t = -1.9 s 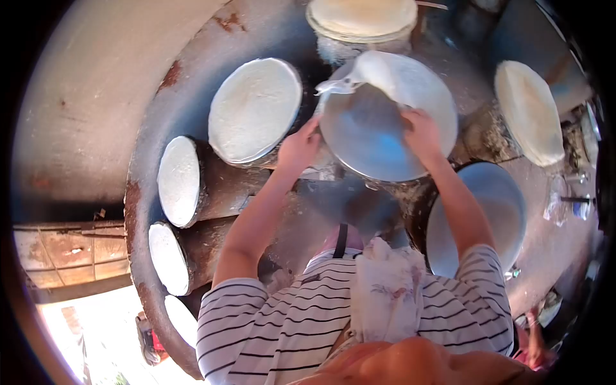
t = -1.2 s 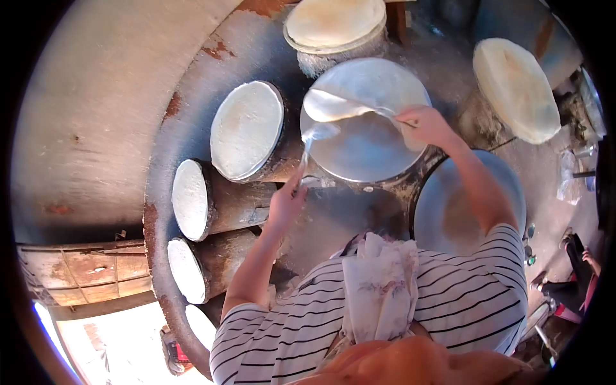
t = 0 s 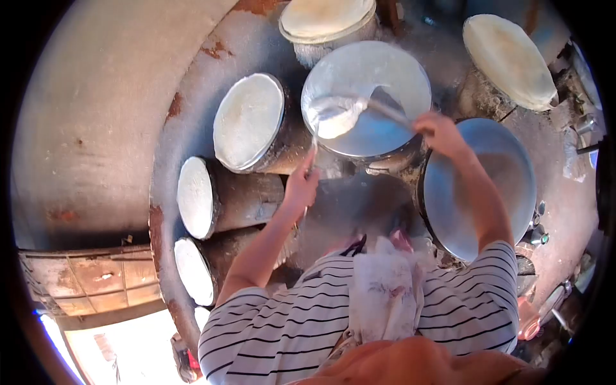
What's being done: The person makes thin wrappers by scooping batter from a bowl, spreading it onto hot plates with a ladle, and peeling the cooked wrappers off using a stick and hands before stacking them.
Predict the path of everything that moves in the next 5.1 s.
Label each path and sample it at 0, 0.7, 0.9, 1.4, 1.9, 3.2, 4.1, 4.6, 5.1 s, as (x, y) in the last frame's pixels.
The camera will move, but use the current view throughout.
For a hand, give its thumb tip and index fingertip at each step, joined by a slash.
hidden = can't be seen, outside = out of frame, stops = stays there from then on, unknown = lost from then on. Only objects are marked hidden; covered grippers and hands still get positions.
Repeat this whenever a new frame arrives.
metal ladle: (315, 144) (205, 160) (201, 156) (215, 153) (280, 127) (323, 107) (313, 202) (521, 270) (518, 214)
long flat spreading stick: (379, 110) (311, 141) (333, 131) (360, 133) (388, 142) (411, 135) (420, 204) (518, 257) (516, 252)
left hand: (316, 176)/(310, 155) (212, 188)/(210, 161) (210, 190)/(205, 164) (224, 187)/(218, 159) (283, 164)/(279, 133) (329, 103)/(323, 109) (317, 197)/(310, 227) (516, 269)/(507, 280) (515, 227)/(520, 210)
right hand: (432, 135)/(420, 125) (305, 174)/(315, 169) (322, 165)/(330, 157) (360, 175)/(367, 166) (399, 193)/(404, 180) (409, 189)/(411, 181) (424, 224)/(425, 211) (484, 292)/(492, 283) (477, 281)/(488, 274)

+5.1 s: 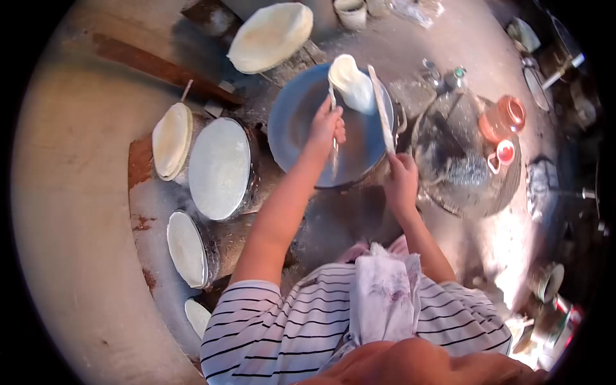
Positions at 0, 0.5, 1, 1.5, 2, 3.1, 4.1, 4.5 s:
metal ladle: (334, 99) (303, 94) (291, 111) (268, 138) (273, 174) (303, 192) (218, 259) (221, 263)
long flat spreading stick: (381, 111) (347, 94) (357, 101) (340, 90) (306, 113) (327, 130) (328, 177) (324, 189)
left hand: (342, 106)/(336, 94) (306, 114)/(302, 98) (295, 126)/(289, 110) (279, 156)/(269, 141) (295, 195)/(277, 183) (327, 216)/(308, 206) (241, 282)/(223, 260) (245, 286)/(227, 265)
right hand: (392, 167)/(389, 151) (369, 145)/(365, 132) (369, 147)/(365, 136) (365, 129)/(356, 121) (361, 118)/(347, 115) (379, 108)/(364, 110) (340, 217)/(342, 205) (347, 228)/(346, 218)

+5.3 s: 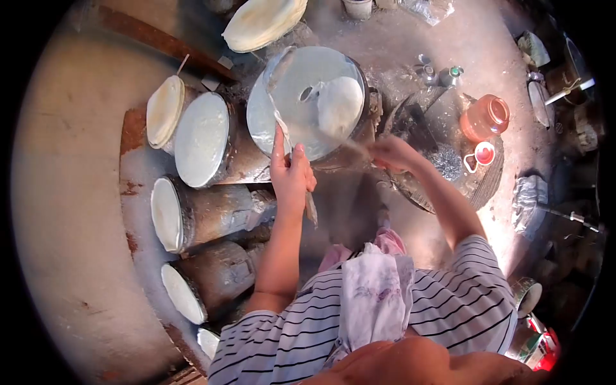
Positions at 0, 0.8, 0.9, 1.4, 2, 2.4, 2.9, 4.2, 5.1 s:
metal ladle: (280, 120) (292, 102) (290, 110) (286, 127) (255, 149) outside (333, 359) (342, 360) (342, 360)
long flat spreading stick: (337, 140) (358, 94) (335, 108) (346, 101) (303, 148) (261, 324) outside outside outside
left hand: (298, 147)/(279, 127) (303, 115)/(291, 98) (294, 116)/(285, 103) (278, 133)/(276, 136) (252, 157)/(251, 151) outside (313, 381)/(316, 380) outside outside
right hand: (379, 146)/(371, 140) (390, 147)/(382, 127) (378, 150)/(369, 133) (373, 150)/(368, 136) (368, 152)/(364, 146) (274, 305)/(267, 306) (254, 364)/(252, 366) outside outside

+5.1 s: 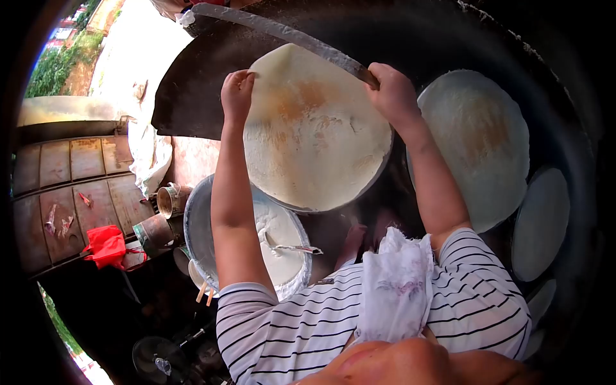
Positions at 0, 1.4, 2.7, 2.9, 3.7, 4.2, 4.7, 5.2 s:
long flat spreading stick: (289, 35) (566, 126) (577, 289) (545, 358) (552, 324) (525, 379) outside (508, 382)
thin round wrapper: (316, 130) (484, 162) (544, 320) (538, 326) (524, 309) (534, 349) (526, 373) (522, 352)
thin round wrapper: (476, 144) hidden (534, 318) hidden hidden hidden hidden hidden
thin round wrapper: (541, 303) (541, 303) (541, 303) (541, 303) hidden hidden outside hidden
left hand: (252, 75)/(250, 73) (480, 62)/(471, 59) unknown
right hand: (369, 82)/(371, 76) (545, 159)/(549, 163) (531, 322)/(532, 322) (527, 354)/(525, 357) (528, 336)/(528, 337) (516, 377)/(513, 380) outside (504, 374)/(501, 373)

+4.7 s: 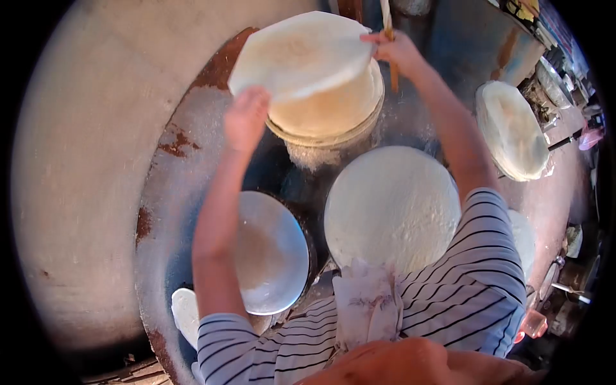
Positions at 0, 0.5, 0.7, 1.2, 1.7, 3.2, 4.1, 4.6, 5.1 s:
long flat spreading stick: (387, 21) (365, 36) (356, 34) (367, 32) (426, 72) outside outside outside outside
steel wool scrubber: hidden hidden hidden hidden hidden (337, 383) outside outside outside
thin round wrapper: (303, 56) (316, 84) (314, 83) (321, 86) stops
left hand: (264, 100)/(265, 94) (297, 125)/(299, 119) (296, 125)/(298, 118) (309, 126)/(313, 120) (345, 182)/(339, 158) outside outside outside outside
right hand: (373, 50)/(373, 44) (365, 74)/(371, 75) (360, 71)/(367, 71) (370, 72)/(374, 72) (421, 121)/(414, 133) outside/(330, 372) outside outside outside

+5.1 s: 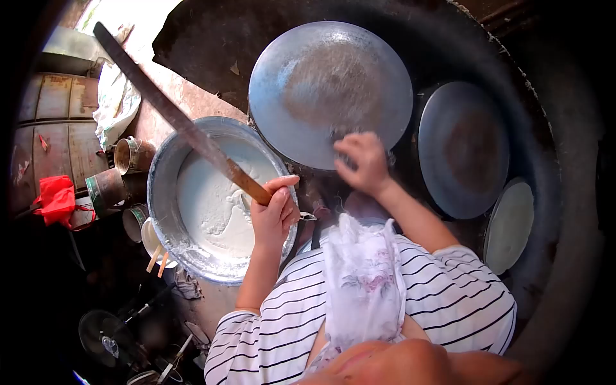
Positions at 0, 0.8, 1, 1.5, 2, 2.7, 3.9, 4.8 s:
long flat spreading stick: (180, 120) (150, 166) (231, 98) (481, 110) (556, 205) (546, 291) outside (489, 317)
steel wool scrubber: (346, 144) (366, 39) (370, 168) (465, 97) (481, 249) (482, 318) outside hidden
left hand: (284, 189)/(294, 179) (273, 198)/(278, 184) (327, 184)/(338, 172) (462, 202)/(468, 192) (495, 246)/(501, 243) (502, 312)/(503, 312) (404, 384)/(401, 383) (488, 250)/(499, 250)
right hand: (349, 138)/(350, 127) (349, 76)/(344, 66) (375, 185)/(374, 172) (463, 114)/(463, 105) (471, 260)/(480, 257) (478, 320)/(484, 317) (305, 383)/outside (459, 325)/(458, 319)

